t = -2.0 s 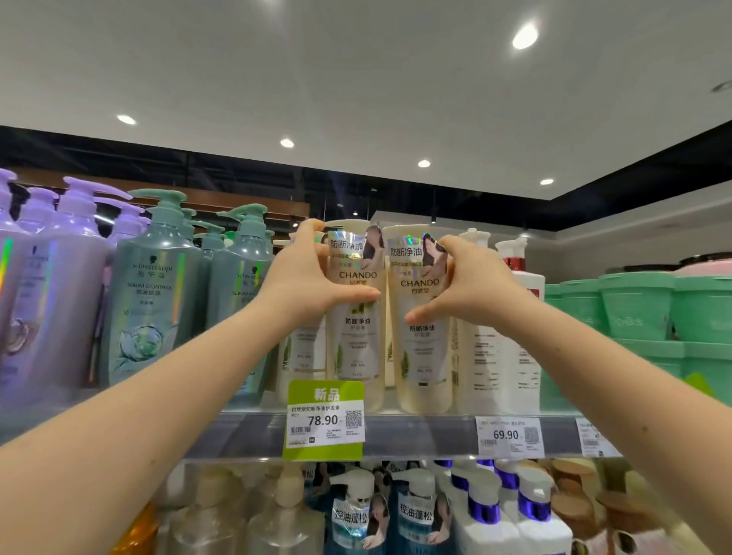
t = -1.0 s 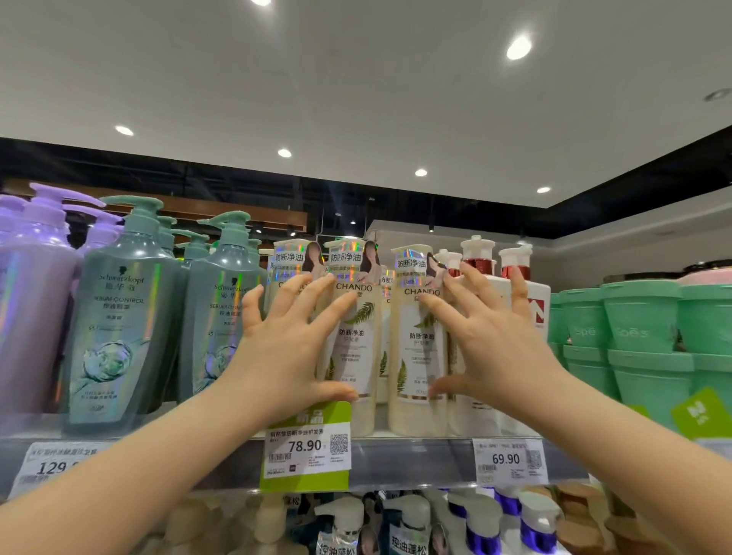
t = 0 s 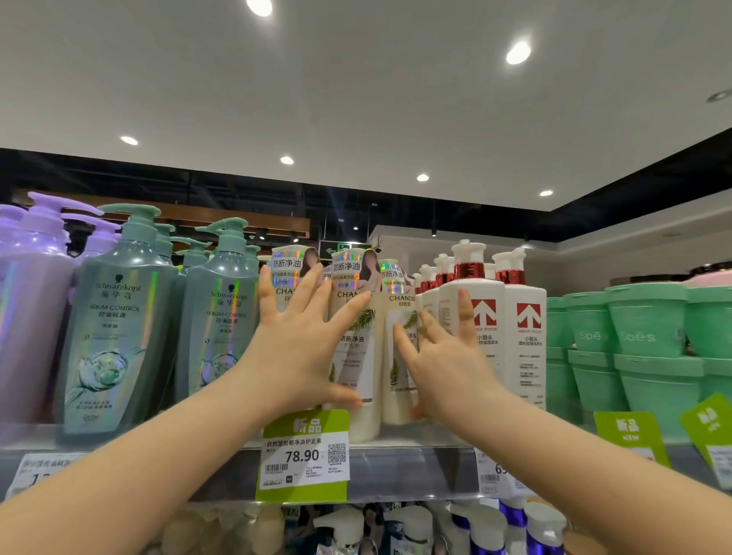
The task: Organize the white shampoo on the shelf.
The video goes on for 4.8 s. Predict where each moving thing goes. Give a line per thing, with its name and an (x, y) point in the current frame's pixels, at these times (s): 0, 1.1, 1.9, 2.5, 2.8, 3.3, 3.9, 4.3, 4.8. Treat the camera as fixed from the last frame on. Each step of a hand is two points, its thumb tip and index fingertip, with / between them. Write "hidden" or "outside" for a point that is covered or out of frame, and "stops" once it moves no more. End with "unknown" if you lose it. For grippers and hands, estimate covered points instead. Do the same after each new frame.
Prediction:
cream-white CHANDO shampoo bottle: (397, 343) (396, 336) (396, 337) (431, 336) stops
cream-white CHANDO shampoo bottle: hidden hidden hidden hidden (535, 348) (535, 348) (503, 346) (516, 347) (557, 348)
left hand: (370, 390)/(371, 278) (378, 389)/(389, 269) (377, 388)/(374, 265) (405, 362)/(387, 286) (550, 357)/(526, 278) (557, 345)/(508, 284) (555, 347)/(519, 279) (555, 344)/(523, 277) (556, 340)/(529, 273)
right hand: (411, 389)/(395, 306) (403, 366)/(380, 320) (403, 360)/(398, 336) (498, 372)/(510, 350) (588, 360)/(595, 332) (534, 317)/(524, 298) (483, 325)/(478, 290) (503, 320)/(505, 276) (542, 333)/(543, 287)

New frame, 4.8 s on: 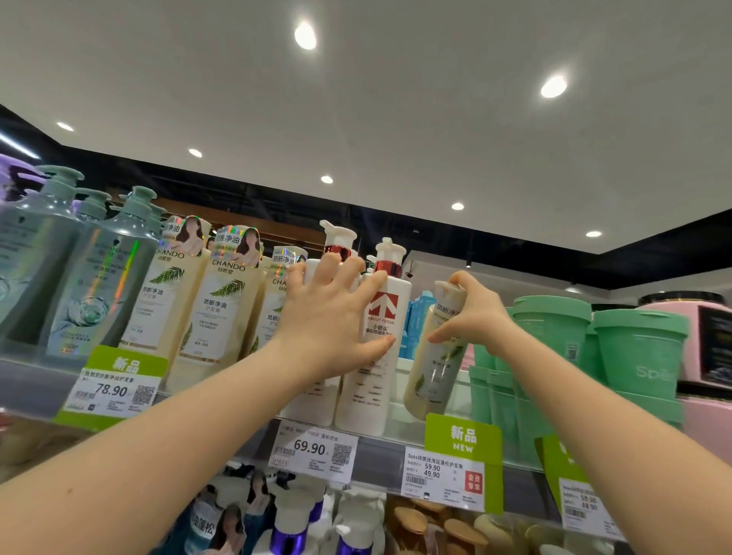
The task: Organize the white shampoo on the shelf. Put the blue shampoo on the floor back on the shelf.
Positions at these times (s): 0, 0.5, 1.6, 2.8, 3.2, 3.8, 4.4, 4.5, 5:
cream-white CHANDO shampoo bottle: (438, 352) (457, 251) (251, 302) (282, 323) (263, 319) (254, 323) stops
left hand: (398, 330)/(386, 261) (285, 270)/(287, 216) (172, 311)/(179, 226) (168, 313)/(172, 229) (141, 309)/(160, 242) outside unknown
right hand: (429, 336)/(443, 291) (457, 212)/(442, 151) (222, 265)/(243, 208) (249, 281)/(285, 236) (229, 270)/(249, 211) (74, 554)/(81, 522) unknown

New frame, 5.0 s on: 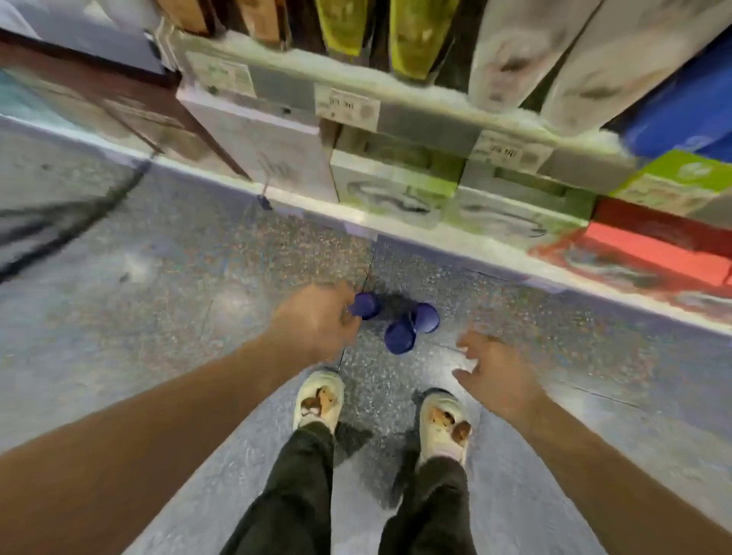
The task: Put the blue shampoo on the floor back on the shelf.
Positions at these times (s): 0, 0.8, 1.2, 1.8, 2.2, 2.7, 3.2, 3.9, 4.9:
dark blue Spes shampoo bottle: (366, 306) (372, 312) (360, 302) (353, 95) hidden hidden hidden hidden hidden
dark blue Spes shampoo bottle: (423, 318) (422, 320) (432, 314) outside hidden hidden hidden hidden hidden
left hand: (356, 310)/(348, 299) (372, 336)/(378, 291) (358, 315)/(365, 289) (447, 207)/(420, 53) unknown
right hand: (454, 370)/(454, 343) (415, 338)/(420, 306) (425, 333)/(429, 301) (663, 372)/outside unknown

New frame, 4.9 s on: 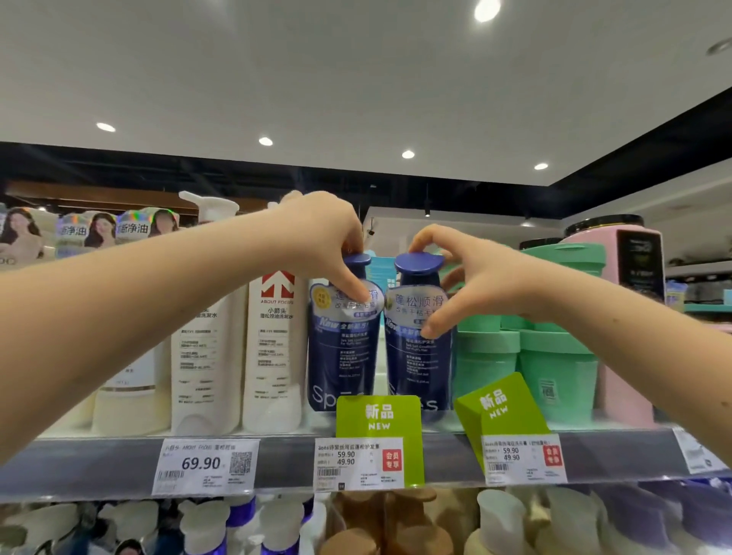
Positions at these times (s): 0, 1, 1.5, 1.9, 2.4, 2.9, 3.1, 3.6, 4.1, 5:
dark blue Spes shampoo bottle: (419, 339) (408, 338) (397, 338) (398, 309) stops
left hand: (379, 292)/(362, 251) (356, 329)/(357, 257) (357, 328)/(355, 252) (362, 322)/(366, 232) (245, 432)/(225, 400) outside outside unknown
right hand: (423, 334)/(406, 262) (399, 328)/(396, 270) (387, 327)/(394, 276) (394, 305)/(394, 257) (337, 387)/(343, 356) outside outside unknown

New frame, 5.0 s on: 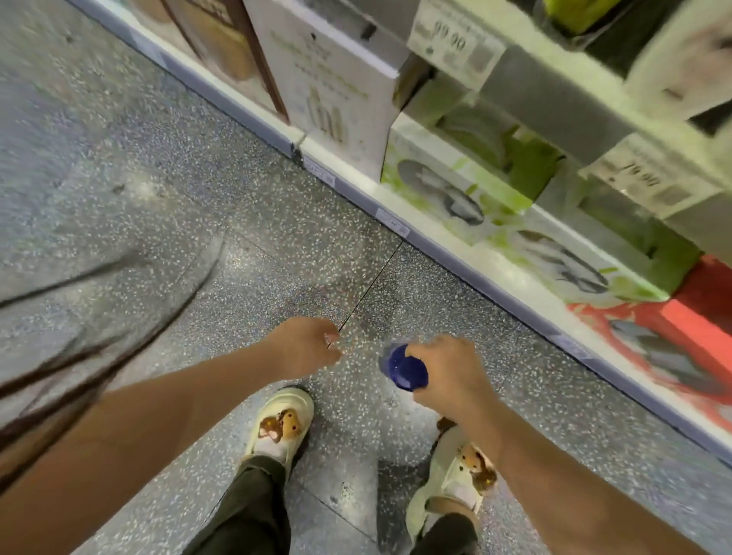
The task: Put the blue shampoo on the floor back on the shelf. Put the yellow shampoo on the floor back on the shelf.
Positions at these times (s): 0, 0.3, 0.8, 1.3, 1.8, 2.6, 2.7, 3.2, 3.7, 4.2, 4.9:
dark blue Spes shampoo bottle: (404, 366) (608, 461) hidden hidden hidden hidden hidden hidden hidden hidden hidden
left hand: (343, 350)/(341, 334) (445, 453)/(464, 325) unknown
right hand: (410, 386)/(403, 352) (681, 550)/(615, 410) unknown

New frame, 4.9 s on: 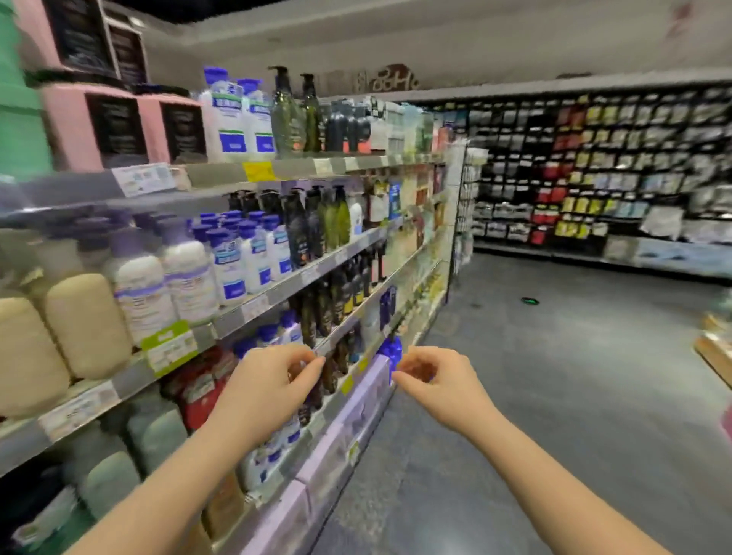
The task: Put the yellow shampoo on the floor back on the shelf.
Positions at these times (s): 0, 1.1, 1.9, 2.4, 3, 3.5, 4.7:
yellow pump shampoo bottle: hidden hidden hidden (436, 249) (436, 249) (435, 249) (449, 271)
left hand: (322, 360)/(315, 377) (470, 244)/(464, 249) (484, 216)/(481, 219) (464, 214)/(463, 214) (450, 229)/(451, 229) (443, 237)/(442, 239) (448, 263)/(445, 267)
right hand: (395, 379)/(396, 382) (499, 246)/(500, 245) (500, 218)/(501, 218) (476, 214)/(477, 213) (454, 237)/(452, 237) (436, 246)/(432, 242) (454, 272)/(446, 266)

